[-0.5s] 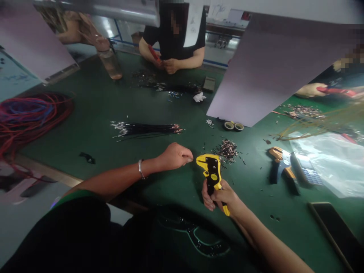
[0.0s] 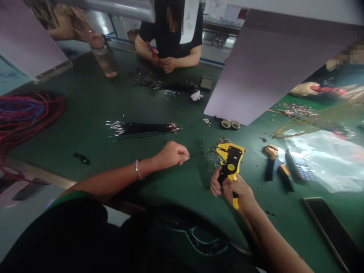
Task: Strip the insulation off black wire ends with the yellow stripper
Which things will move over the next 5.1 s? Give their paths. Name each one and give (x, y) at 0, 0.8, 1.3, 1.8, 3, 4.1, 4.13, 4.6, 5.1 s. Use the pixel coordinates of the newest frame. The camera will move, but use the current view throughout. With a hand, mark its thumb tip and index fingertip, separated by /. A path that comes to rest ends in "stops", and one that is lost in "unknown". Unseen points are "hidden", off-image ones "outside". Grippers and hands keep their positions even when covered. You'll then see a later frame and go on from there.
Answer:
yellow and black wire stripper: (231, 167) (221, 172) (199, 186) (197, 189) (198, 188) (217, 177) (219, 174) (230, 177) (216, 178)
short black wire: (191, 156) (194, 151) (193, 143) (197, 154) (199, 168) (191, 152) (190, 153) (191, 156) (194, 158)
left hand: (189, 158)/(189, 162) (190, 153)/(194, 151) (187, 149)/(193, 144) (192, 159)/(198, 154) (198, 170)/(200, 171) (189, 154)/(189, 154) (189, 153)/(188, 153) (190, 157)/(190, 157) (192, 160)/(192, 159)
right hand: (224, 190)/(218, 180) (215, 186)/(208, 176) (204, 192)/(202, 180) (203, 187)/(200, 182) (204, 170)/(200, 171) (217, 189)/(213, 177) (220, 188)/(214, 176) (230, 198)/(218, 182) (218, 201)/(204, 185)

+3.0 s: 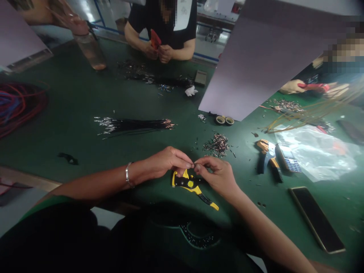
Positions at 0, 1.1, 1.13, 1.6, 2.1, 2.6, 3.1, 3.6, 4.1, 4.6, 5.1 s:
yellow and black wire stripper: (192, 184) (210, 173) (212, 169) (223, 172) (210, 174) (207, 175) (205, 175) (203, 177) stops
short black wire: (193, 165) (184, 149) (184, 149) (185, 153) (187, 155) (187, 157) (186, 158) (184, 160) stops
left hand: (191, 167)/(194, 167) (182, 150)/(182, 150) (182, 150)/(182, 150) (183, 154)/(183, 154) (185, 157)/(185, 156) (188, 159)/(185, 158) (187, 161)/(186, 159) (186, 162)/(184, 161) (184, 164)/(184, 162) (183, 164)/(185, 162) (184, 161)/(183, 160)
right hand: (198, 166)/(194, 168) (211, 184)/(207, 173) (214, 183)/(208, 172) (223, 192)/(211, 177) (211, 196)/(198, 181) (209, 197)/(195, 183) (206, 197)/(193, 185) (203, 197)/(193, 186) (197, 195)/(193, 187) (195, 193)/(195, 190) (195, 192)/(196, 190)

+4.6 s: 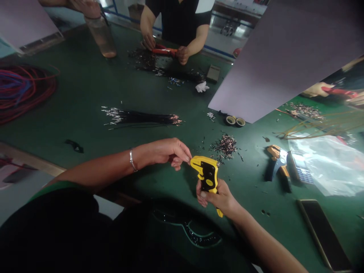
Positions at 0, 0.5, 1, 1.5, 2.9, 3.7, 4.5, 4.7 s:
yellow and black wire stripper: (209, 181) (208, 181) (220, 174) (222, 171) (216, 168) (205, 163) (201, 166) (201, 166)
short black wire: (190, 161) (189, 159) (192, 154) (195, 152) (194, 156) (195, 157) (187, 159) (186, 159)
left hand: (189, 162)/(192, 161) (190, 159)/(189, 159) (189, 155)/(190, 155) (192, 153)/(194, 153) (195, 158)/(194, 158) (197, 159)/(200, 162) (196, 169)/(194, 174) (195, 168)/(194, 174)
right hand: (199, 194)/(199, 190) (198, 192)/(200, 190) (208, 190)/(206, 184) (212, 188)/(207, 175) (214, 193)/(205, 170) (201, 182)/(196, 169) (204, 178)/(205, 159) (204, 178)/(205, 160)

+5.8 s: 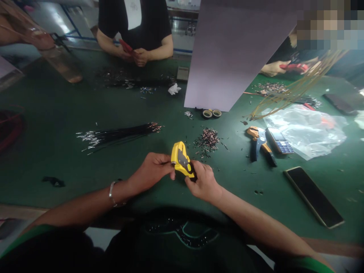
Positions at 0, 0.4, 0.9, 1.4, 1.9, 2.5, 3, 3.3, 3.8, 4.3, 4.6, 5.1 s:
yellow and black wire stripper: (185, 165) (187, 162) (187, 159) (197, 157) (196, 165) (195, 167) (195, 169) (194, 168) (204, 157) (205, 162) (206, 163) (199, 163)
short black wire: (172, 162) (177, 159) (177, 158) (172, 149) (173, 152) (172, 154) (171, 154) (171, 154) (177, 174) (183, 189) (183, 189) (173, 159)
left hand: (175, 167)/(175, 176) (176, 162)/(174, 174) (178, 160)/(175, 172) (170, 151)/(173, 154) (171, 153)/(174, 153) (172, 154)/(174, 158) (173, 155)/(174, 159) (172, 155)/(174, 158) (177, 174)/(180, 173) (183, 191)/(186, 190) (182, 190)/(185, 190) (172, 158)/(173, 161)
right hand: (189, 175)/(186, 167) (190, 172)/(188, 168) (189, 170)/(189, 168) (199, 177)/(190, 165) (199, 189)/(185, 173) (198, 191)/(185, 176) (199, 193)/(184, 177) (198, 192)/(182, 175) (198, 178)/(187, 156) (198, 184)/(184, 161) (196, 185)/(184, 161) (190, 179)/(184, 165)

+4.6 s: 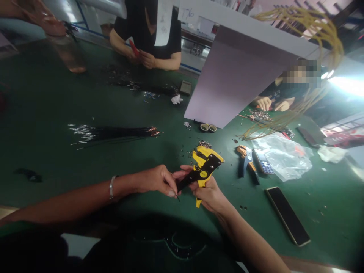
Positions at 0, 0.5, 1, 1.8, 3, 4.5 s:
yellow and black wire stripper: (203, 174) (195, 172) (191, 179) (190, 181) (188, 182) (188, 184)
short black wire: (177, 197) (171, 166) (171, 161) (171, 164) (169, 163) (168, 166)
left hand: (177, 198)/(180, 198) (171, 165)/(172, 167) (169, 162)/(173, 164) (169, 166)/(173, 166) (167, 165)/(171, 166) (167, 167)/(169, 169)
right hand: (191, 194)/(182, 169) (185, 188)/(180, 173) (182, 195)/(175, 179) (187, 201)/(175, 181) (186, 205)/(172, 184) (173, 201)/(178, 198)

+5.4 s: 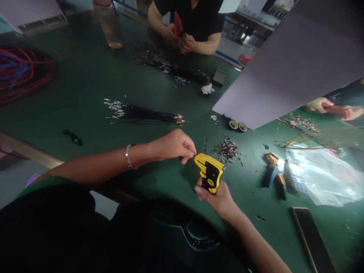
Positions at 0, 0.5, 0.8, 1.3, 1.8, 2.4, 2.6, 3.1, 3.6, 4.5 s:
yellow and black wire stripper: (211, 180) (210, 180) (210, 178) (210, 175) (217, 174) (219, 174) (231, 169) (232, 169) (241, 167) (216, 170)
short black wire: (195, 155) (194, 154) (194, 152) (193, 150) (196, 150) (196, 146) (198, 150) (204, 172) (202, 153) (200, 147)
left hand: (193, 156)/(195, 160) (193, 154)/(194, 159) (193, 153)/(194, 158) (190, 152)/(193, 157) (191, 148)/(193, 153) (192, 145)/(193, 153) (194, 150)/(196, 155) (200, 169)/(200, 179) (200, 154)/(201, 157) (196, 149)/(201, 152)
right hand: (194, 187)/(199, 187) (194, 184)/(199, 187) (195, 185)/(200, 187) (194, 182)/(200, 184) (201, 183)/(202, 181) (204, 187)/(203, 179) (210, 183)/(210, 170) (211, 177)/(212, 171) (216, 175)/(221, 167) (206, 190)/(202, 169)

